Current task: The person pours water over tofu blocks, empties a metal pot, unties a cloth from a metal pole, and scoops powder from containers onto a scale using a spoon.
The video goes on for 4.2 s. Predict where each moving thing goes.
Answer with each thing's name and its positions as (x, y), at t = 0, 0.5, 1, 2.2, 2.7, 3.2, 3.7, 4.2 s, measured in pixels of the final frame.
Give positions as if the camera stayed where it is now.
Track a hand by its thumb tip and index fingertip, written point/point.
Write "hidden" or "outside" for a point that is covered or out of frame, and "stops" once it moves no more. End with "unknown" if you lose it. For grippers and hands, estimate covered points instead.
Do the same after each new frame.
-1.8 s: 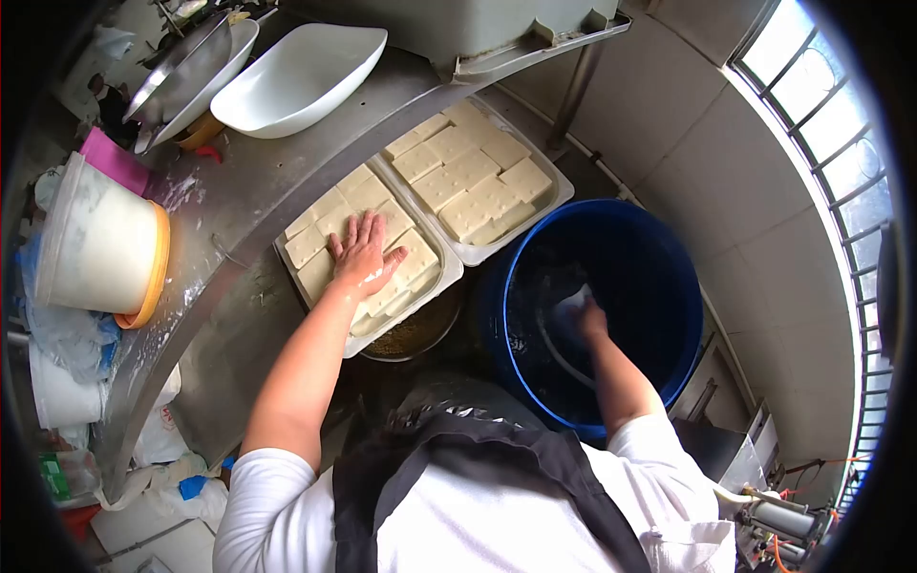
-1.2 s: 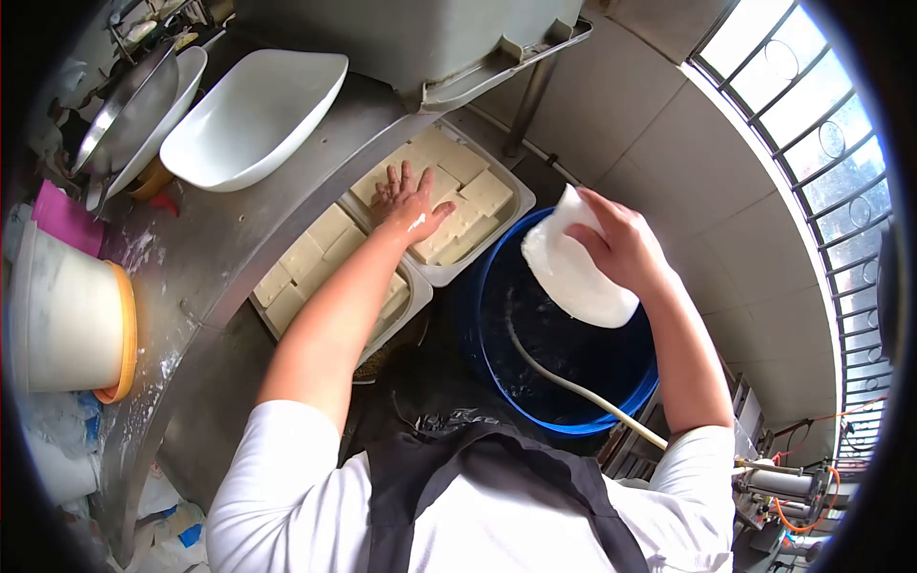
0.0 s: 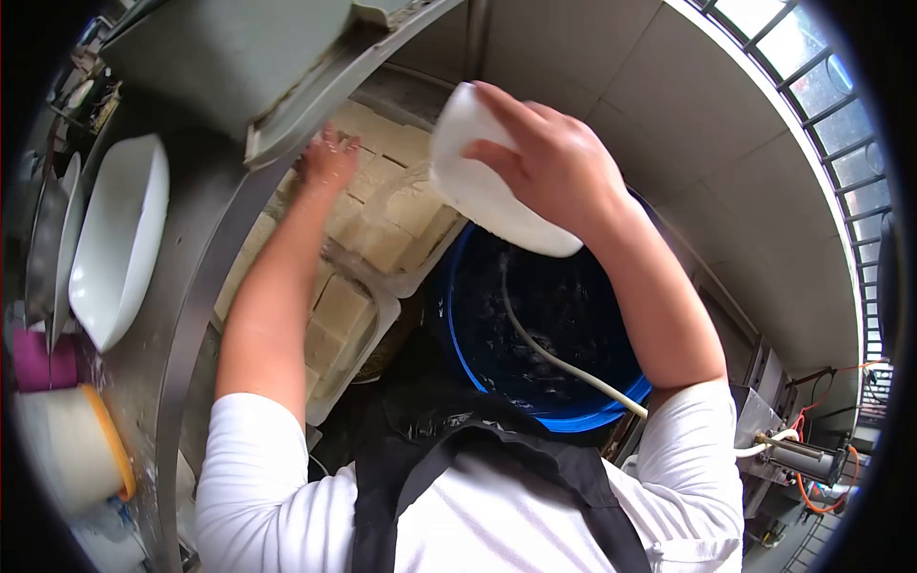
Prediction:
white plastic jug scoop: (494, 179) (566, 283) (563, 288) (427, 476) outside outside outside outside
left hand: (355, 137)/(325, 118) (331, 121)/(313, 127) (361, 101)/(352, 99) (317, 426)/(319, 428) (279, 497)/(270, 492) outside outside outside
right hand: (473, 151)/(476, 95) (560, 270)/(569, 254) (540, 290)/(546, 279) (428, 467)/(394, 433) outside/(242, 567) outside outside outside

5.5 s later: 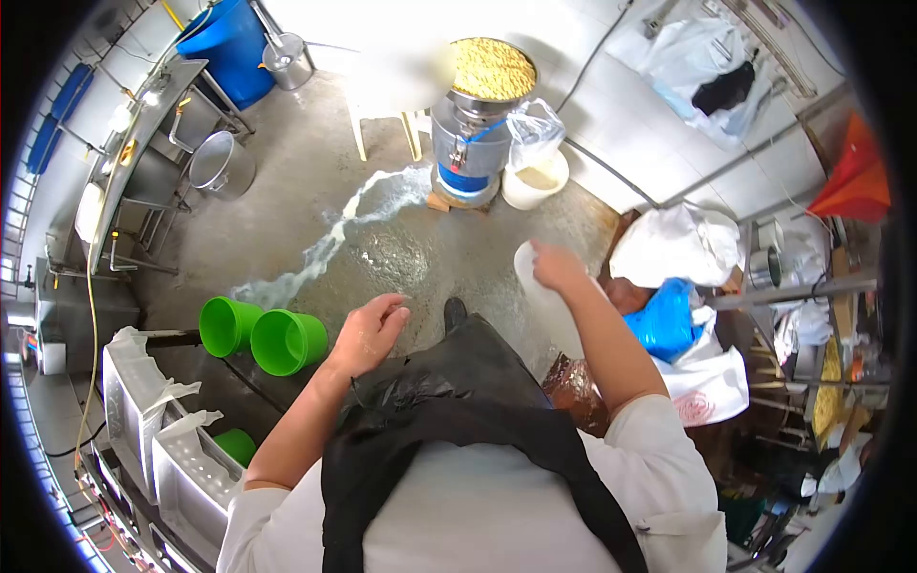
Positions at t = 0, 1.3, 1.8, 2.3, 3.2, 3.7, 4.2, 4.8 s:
white plastic jug scoop: (545, 291) (335, 86) (334, 68) (262, 24) (201, 12) (236, 35) (215, 28) (185, 19)
left hand: (404, 312)/(400, 299) (221, 170)/(218, 179) (224, 83)/(221, 88) (180, 76)/(180, 83) (163, 67)/(163, 68) stops
right hand: (537, 261)/(534, 240) (348, 89)/(354, 85) (340, 66)/(347, 67) (269, 21)/(273, 20) (208, 7)/(207, 6) (228, 48)/(230, 48) (213, 61)/(211, 63) (178, 20)/(175, 23)

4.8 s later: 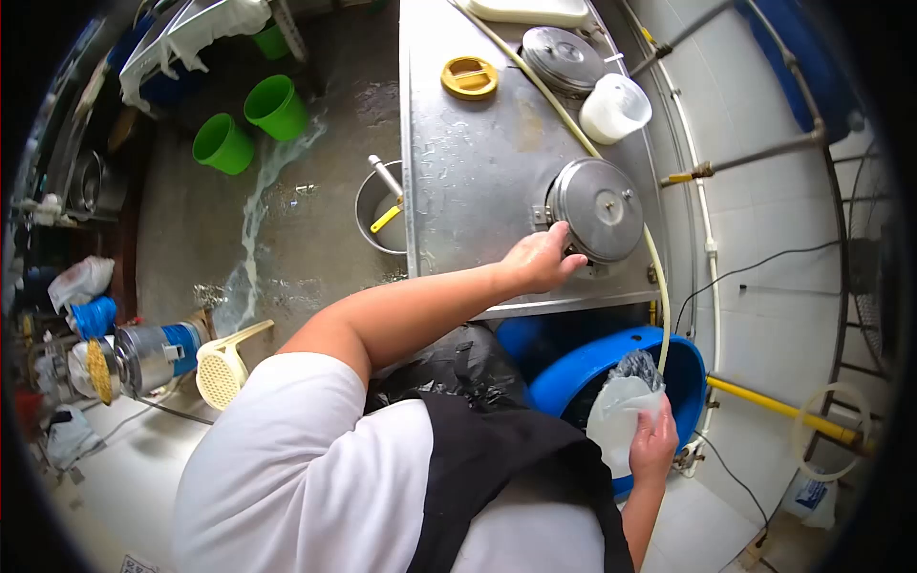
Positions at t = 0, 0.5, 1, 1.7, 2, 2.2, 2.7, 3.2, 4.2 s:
white plastic jug scoop: (622, 420) (435, 337) (477, 371) hidden hidden hidden hidden hidden hidden
large metal pot: (384, 208) (384, 208) (384, 208) (384, 208) (384, 208) (384, 208) (384, 208) (359, 213) (315, 222)
left hand: (574, 260)/(557, 233) (425, 223)/(426, 224) (360, 212)/(363, 217) (273, 306)/(267, 313) (310, 244)/(305, 239) (320, 223)/(313, 227) (360, 170)/(362, 184) (336, 215)/(337, 229) (333, 200)/(335, 211)
right hand: (645, 407)/(659, 392) (411, 276)/(438, 271) (533, 304)/(554, 286) (560, 216)/(559, 225) (546, 240)/(573, 237) (556, 249)/(579, 243) stops

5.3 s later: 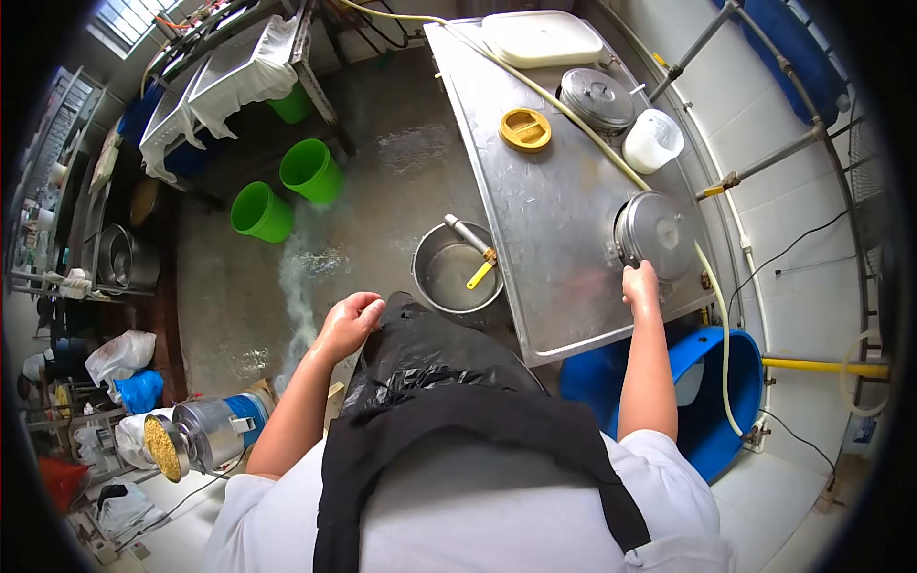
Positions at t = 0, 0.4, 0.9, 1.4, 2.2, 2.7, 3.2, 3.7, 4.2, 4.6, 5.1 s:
left hand: (379, 300)/(377, 299) (356, 330)/(355, 326) (277, 333)/(278, 329) (200, 349)/(202, 361) (213, 396)/(222, 409) (142, 318)/(148, 325) (105, 261)/(106, 266) (87, 237)/(83, 243) (39, 229)/(40, 234) stops
right hand: (629, 262)/(637, 265) (578, 255)/(595, 247) (374, 298)/(377, 282) (257, 271)/(259, 261) (143, 231)/(149, 228) (119, 227)/(124, 224) (116, 207)/(116, 206) (92, 200)/(91, 200) (70, 214)/(70, 214) (63, 202)/(62, 201) (58, 153)/(60, 149)

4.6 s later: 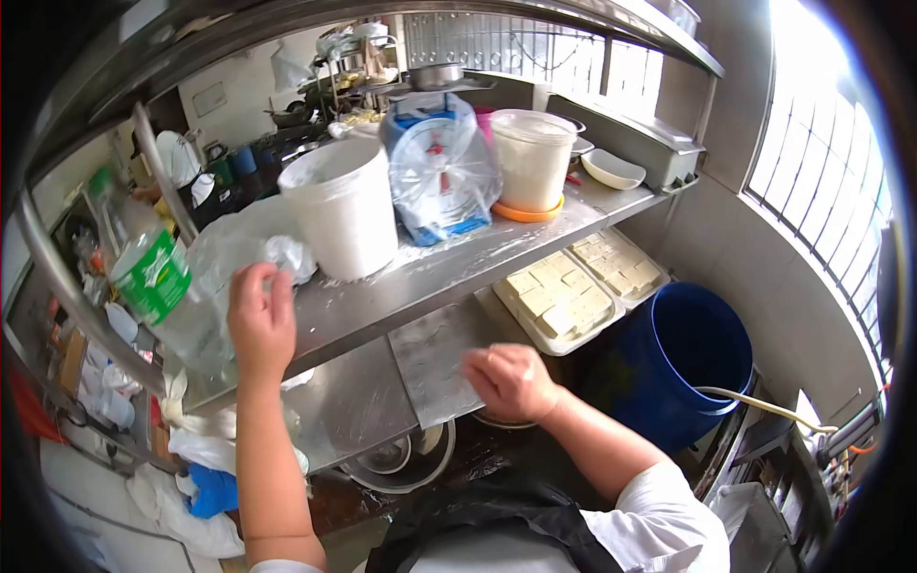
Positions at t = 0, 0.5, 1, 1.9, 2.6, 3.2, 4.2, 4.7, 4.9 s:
metal spoon: hidden hidden (580, 151) (577, 424) (601, 492) (606, 511) outside hidden hidden
left hand: (289, 271)/(278, 274) (293, 267)/(287, 268) (291, 268)/(284, 268) (299, 274)/(286, 272) (275, 280)/(269, 270) (494, 395)/(494, 389) outside outside outside
right hand: (472, 366)/(472, 355) (591, 127)/(598, 129) (601, 132)/(595, 130) (586, 437)/(586, 429) (603, 505)/(600, 497) (609, 529)/(607, 517) outside unknown

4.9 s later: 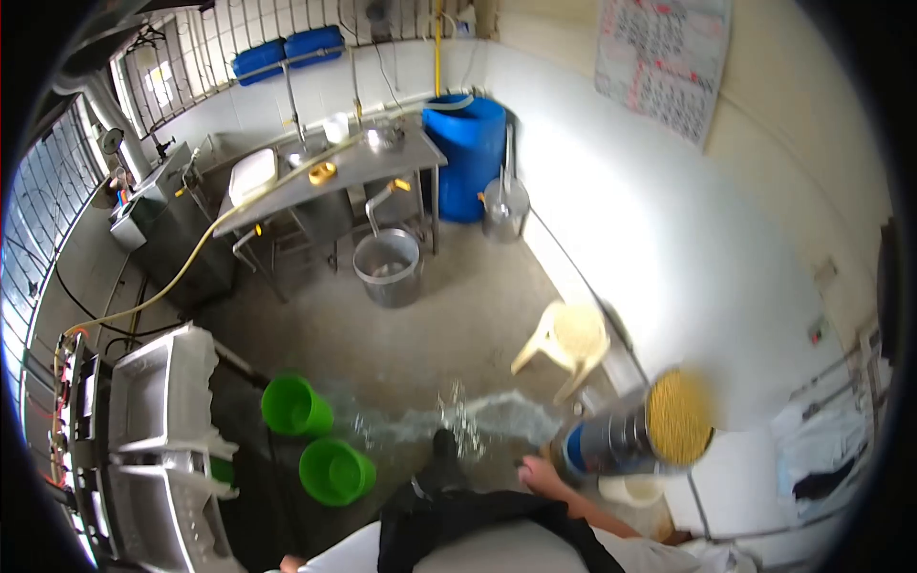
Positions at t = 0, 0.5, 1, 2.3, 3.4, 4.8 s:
white plastic jug scoop: hidden hidden hidden (479, 141) (467, 157) (522, 96)
metal spoon: (521, 455) (554, 335) (554, 251) hidden hidden hidden
left hand: (311, 540)/(310, 543) (407, 250)/(407, 254) (469, 167)/(468, 171) (479, 132)/(472, 138) (467, 155)/(465, 157) (530, 102)/(532, 104)
right hand: (521, 471)/(517, 461) (559, 320)/(564, 333) (556, 247)/(557, 246) (542, 210)/(548, 216) (533, 179)/(533, 182) (537, 129)/(536, 130)

